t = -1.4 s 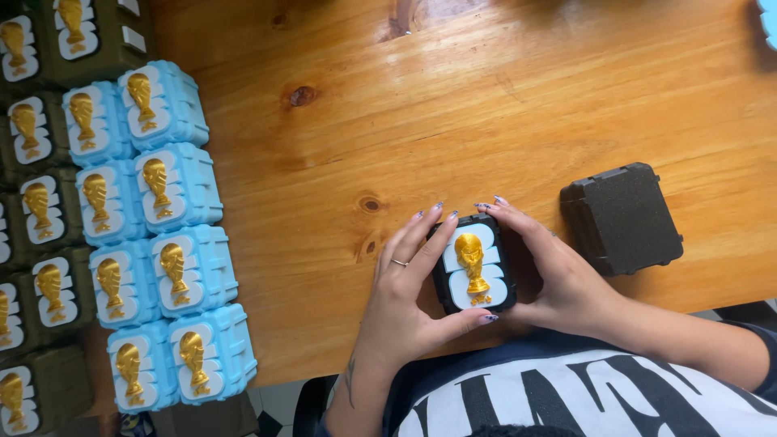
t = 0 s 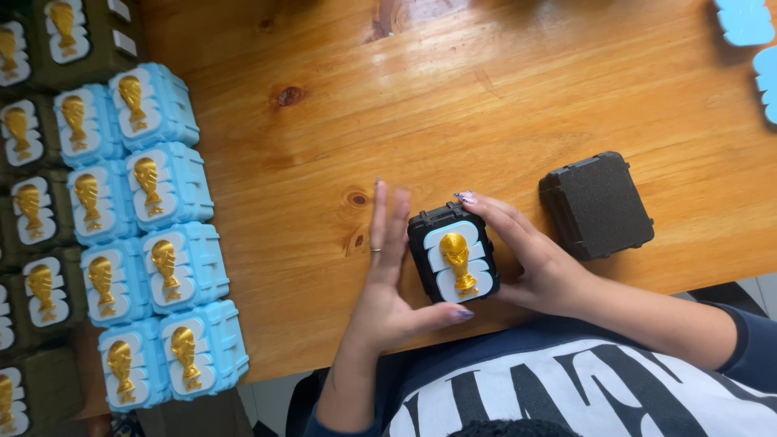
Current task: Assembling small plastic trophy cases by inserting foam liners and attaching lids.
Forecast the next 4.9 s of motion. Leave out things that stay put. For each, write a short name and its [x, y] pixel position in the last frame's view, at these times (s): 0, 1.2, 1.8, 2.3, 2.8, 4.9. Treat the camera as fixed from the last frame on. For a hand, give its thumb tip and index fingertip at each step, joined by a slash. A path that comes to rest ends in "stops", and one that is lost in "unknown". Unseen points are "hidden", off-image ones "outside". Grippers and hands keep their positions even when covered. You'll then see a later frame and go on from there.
black case with gold trophy emblem: [453, 256] [442, 313] [208, 61] outside outside hidden
black plastic case: [597, 206] [597, 206] hidden hidden hidden [539, 209]
left hand: [458, 307]/[402, 201] [428, 279]/[398, 201] [352, 297]/[323, 256] [423, 280]/[417, 266] [418, 275]/[428, 264] [530, 197]/[539, 159]
right hand: [477, 289]/[469, 201] [467, 315]/[453, 202] [282, 96]/outside [220, 2]/outside [198, 8]/outside outside

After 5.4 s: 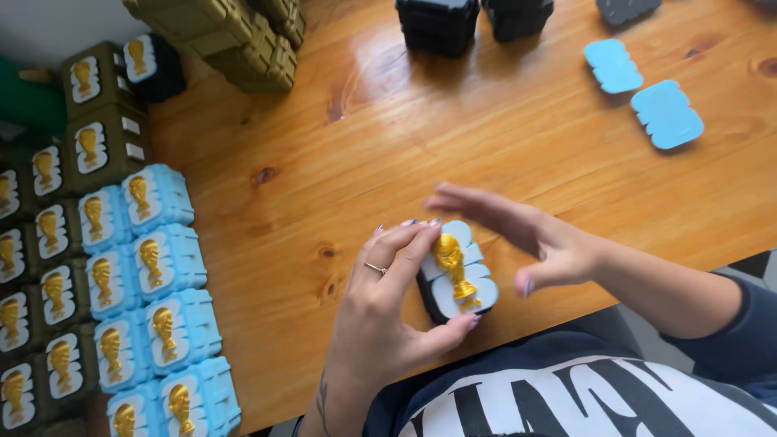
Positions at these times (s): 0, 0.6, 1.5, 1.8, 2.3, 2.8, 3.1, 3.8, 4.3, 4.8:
black plastic case: [452, 282] [444, 269] [440, 267] [438, 270] [442, 270] [441, 271] [440, 272] [441, 267] [431, 254] [392, 237]
gold trophy emblem plate: [459, 269] [441, 269] [438, 266] [437, 265] [443, 271] [444, 273] [443, 273] [447, 273] [435, 257] [396, 239]
left hand: [470, 318]/[436, 225] [448, 310]/[426, 236] [448, 310]/[427, 234] [443, 310]/[406, 223] [452, 308]/[424, 247] [453, 308]/[424, 247] [454, 309]/[425, 250] [449, 313]/[428, 253] [382, 269]/[373, 223] [373, 260]/[360, 214]
right hand: [524, 276]/[448, 206] [472, 315]/[439, 220] [466, 315]/[435, 220] [468, 316]/[437, 220] [473, 316]/[440, 223] [476, 318]/[442, 226] [474, 319]/[441, 227] [472, 299]/[449, 242] [460, 293]/[440, 209] [420, 278]/[408, 201]

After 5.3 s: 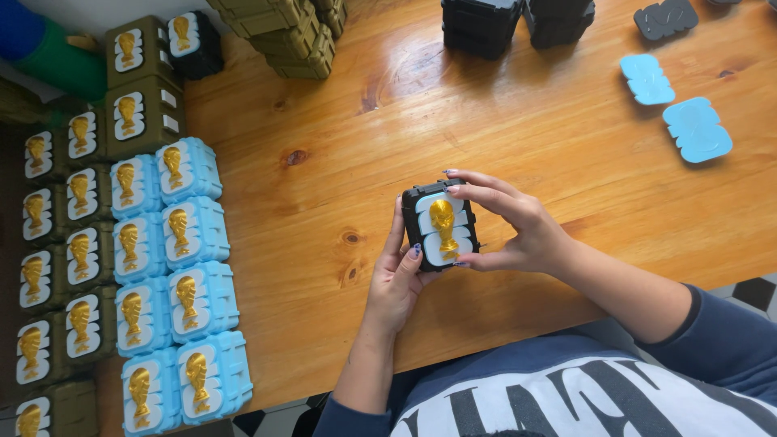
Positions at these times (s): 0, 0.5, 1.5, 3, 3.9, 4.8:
black plastic case: [439, 226] [439, 222] [264, 102] [214, 84] stops
gold trophy emblem plate: [444, 228] [441, 224] [255, 96] [203, 76] stops
stacks of olive green cases: [289, 33] [289, 33] [289, 33] outside outside outside
left hand: [417, 247]/[400, 201] [413, 246]/[402, 201] [347, 265]/[325, 242] [238, 14]/outside outside unknown
right hand: [463, 263]/[451, 193] [465, 274]/[459, 174] [268, 133]/[270, 65] outside [569, 47]/[554, 30] outside

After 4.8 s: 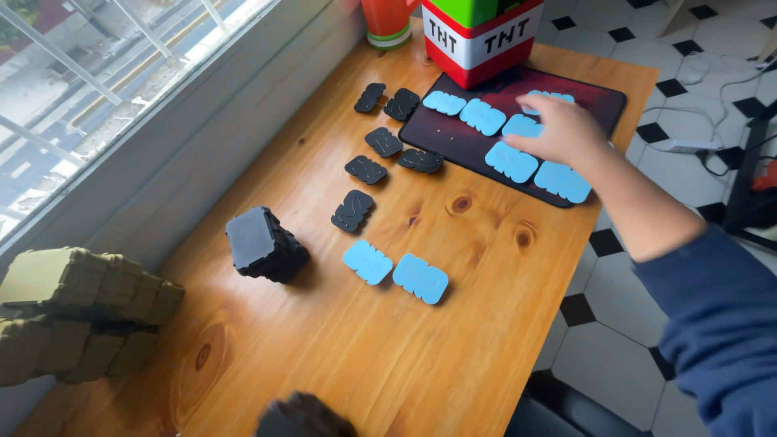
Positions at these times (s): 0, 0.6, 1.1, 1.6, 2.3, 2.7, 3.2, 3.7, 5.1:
gold trophy emblem plate: [444, 103] [448, 89] [359, 399] outside outside outside outside stops
right hand: [507, 142]/[520, 100] [448, 106]/[463, 72] [401, 407]/[342, 341] outside outside outside outside outside outside

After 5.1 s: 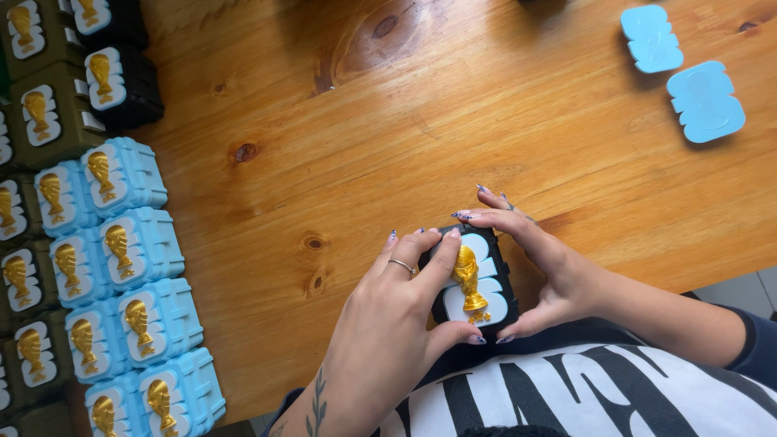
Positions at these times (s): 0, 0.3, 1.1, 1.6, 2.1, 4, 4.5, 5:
black plastic case: [470, 280] [468, 281] [462, 267] [442, 295] [395, 314] outside stops
gold trophy emblem plate: [472, 280] [468, 285] [445, 238] [445, 322] [403, 324] outside stops
left hand: [478, 337]/[455, 233] [476, 340]/[451, 229] [494, 326]/[468, 254] [408, 309]/[379, 196] [396, 292]/[349, 191] [440, 329]/[376, 219] unknown
right hand: [504, 338]/[474, 218] [504, 336]/[476, 217] [502, 341]/[475, 221] [497, 320]/[476, 202] [462, 317]/[418, 206] outside outside outside

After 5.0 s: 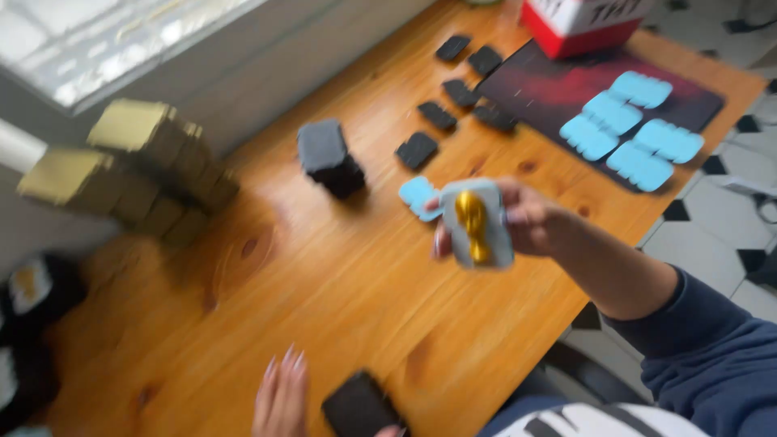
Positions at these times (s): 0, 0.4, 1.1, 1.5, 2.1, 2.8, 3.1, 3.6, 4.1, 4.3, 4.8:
black plastic case: [363, 408] [363, 408] [371, 417] [371, 418] [367, 420] [362, 422] [360, 423] [356, 423] [351, 422] [341, 422] [351, 422]
gold trophy emblem plate: [476, 223] [360, 413] [334, 423] [336, 420] [338, 421] [342, 422] [345, 423] [348, 422] [349, 422] [343, 423] [354, 424]
left hand: [406, 430]/[306, 364] outside/[311, 383] outside/[320, 392] outside/[323, 390] outside/[323, 391] outside/[324, 391] outside/[325, 391] outside/[328, 390] outside/[328, 390] outside/[299, 389] outside/[324, 403]
right hand: [510, 207]/[438, 203] [403, 396]/[343, 374] outside/[339, 368] outside/[338, 370] outside/[338, 370] outside/[338, 371] outside/[338, 373] outside/[340, 371] outside/[339, 372] outside/[337, 365] outside/[343, 382]

